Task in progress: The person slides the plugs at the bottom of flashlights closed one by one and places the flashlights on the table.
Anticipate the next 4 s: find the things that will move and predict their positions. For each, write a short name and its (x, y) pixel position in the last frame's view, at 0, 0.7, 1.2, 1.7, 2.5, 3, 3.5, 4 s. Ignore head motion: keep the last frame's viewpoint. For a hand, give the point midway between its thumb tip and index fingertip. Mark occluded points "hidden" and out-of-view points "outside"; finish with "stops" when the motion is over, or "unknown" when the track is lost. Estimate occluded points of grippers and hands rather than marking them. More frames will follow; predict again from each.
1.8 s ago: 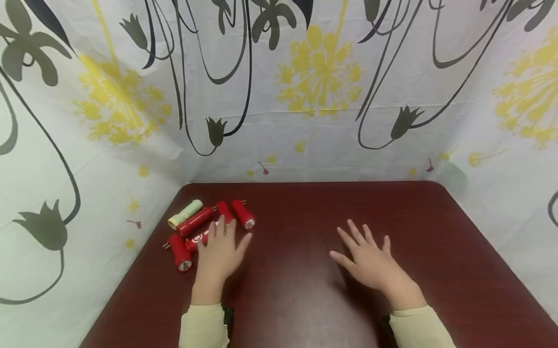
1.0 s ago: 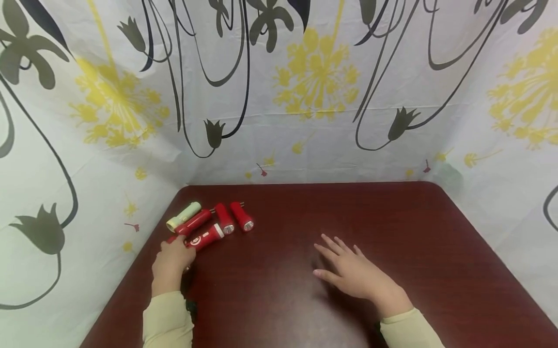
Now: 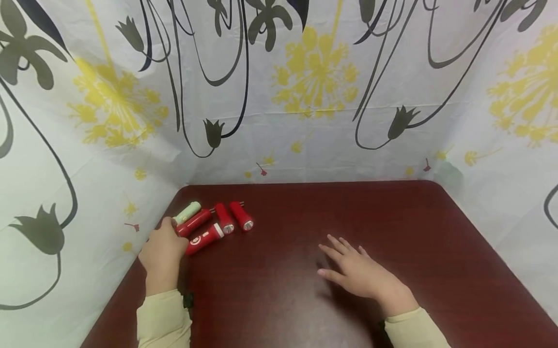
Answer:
small red flashlight: (187, 228) (214, 206) (271, 219) (296, 233) (310, 244) (309, 244) (312, 246) (318, 249)
left hand: (183, 236) (224, 221) (277, 221) (307, 231) (320, 245) (318, 247) (324, 248) (329, 251)
right hand: (324, 258) (334, 245) (341, 233) (338, 233) (328, 241) (324, 243) (326, 244) (330, 248)

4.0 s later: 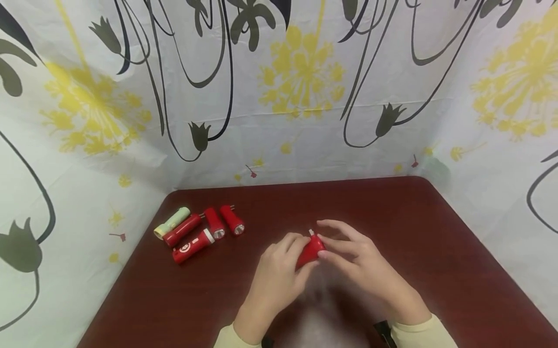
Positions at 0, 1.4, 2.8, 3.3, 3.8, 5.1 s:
small red flashlight: (309, 252) (295, 255) (286, 257) (271, 217) (260, 210) (257, 211)
red flashlight with white rim and logo: (194, 246) (194, 246) (194, 246) (194, 246) (194, 246) (205, 241)
left hand: (320, 253) (307, 250) (295, 239) (276, 202) (267, 200) (226, 224)
right hand: (322, 249) (313, 252) (317, 253) (320, 256) (323, 258) (324, 268)

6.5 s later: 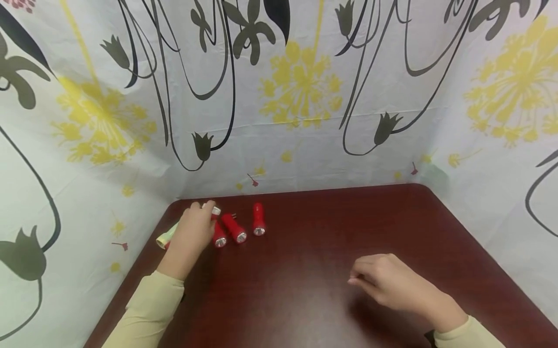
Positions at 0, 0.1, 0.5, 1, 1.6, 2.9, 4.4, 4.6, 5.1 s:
red flashlight with white rim and logo: (212, 214) (214, 211) (221, 205) (266, 238) (282, 246) (302, 245) (309, 249) (310, 249) (314, 251)
left hand: (218, 214) (222, 211) (236, 204) (262, 229) (299, 240) (316, 244) (324, 248) (326, 248) (330, 251)
right hand: (355, 283) (357, 281) (366, 278) (372, 278) (367, 260) (342, 248) stops

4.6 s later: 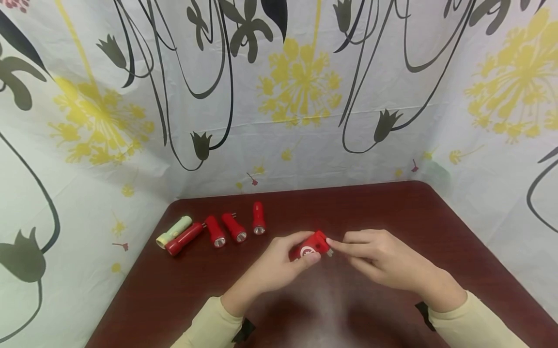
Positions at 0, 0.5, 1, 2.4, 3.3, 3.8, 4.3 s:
red flashlight with white rim and logo: (309, 248) (313, 251) (314, 251) (295, 267) (294, 262) (279, 207) (277, 213)
left hand: (326, 247) (330, 250) (331, 251) (309, 253) (303, 243) (287, 199) (283, 204)
right hand: (343, 250) (342, 248) (340, 246) (341, 256) (356, 254) (358, 257) (360, 258)

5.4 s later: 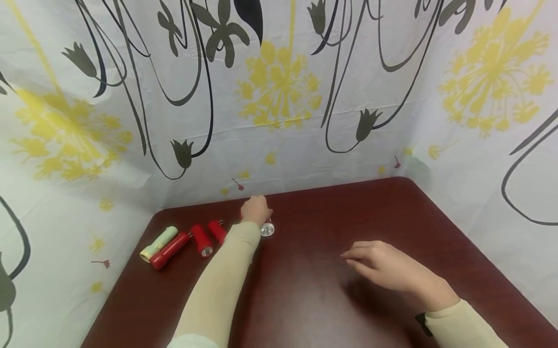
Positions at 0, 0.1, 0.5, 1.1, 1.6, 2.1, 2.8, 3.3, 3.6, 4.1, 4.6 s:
left hand: (273, 211) (273, 210) (267, 197) (278, 222) (264, 236) (263, 246) (272, 247) (275, 249) (276, 250) (266, 248) (228, 230)
right hand: (348, 262) (349, 261) (350, 251) (348, 243) (348, 242) (350, 245) (349, 248) (355, 250) (356, 252) (348, 247) (335, 257)

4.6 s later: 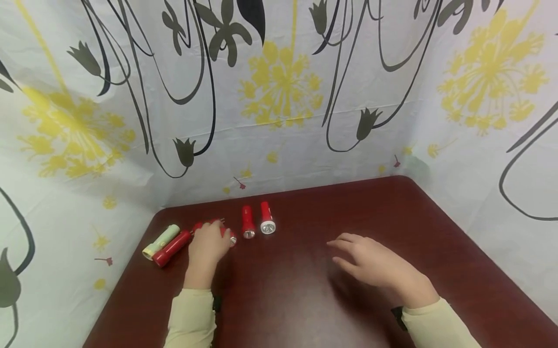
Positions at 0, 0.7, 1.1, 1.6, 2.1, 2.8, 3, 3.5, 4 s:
small red flashlight: (199, 227) (200, 232) (200, 230) (201, 231) (197, 220) (217, 202) (226, 202) (253, 218) (277, 240)
left hand: (230, 227) (218, 242) (219, 242) (210, 243) (206, 228) (225, 197) (237, 194) (270, 207) (296, 233)
right hand: (336, 253) (335, 259) (337, 261) (339, 261) (339, 259) (341, 244) (341, 240) (344, 236) (339, 242)

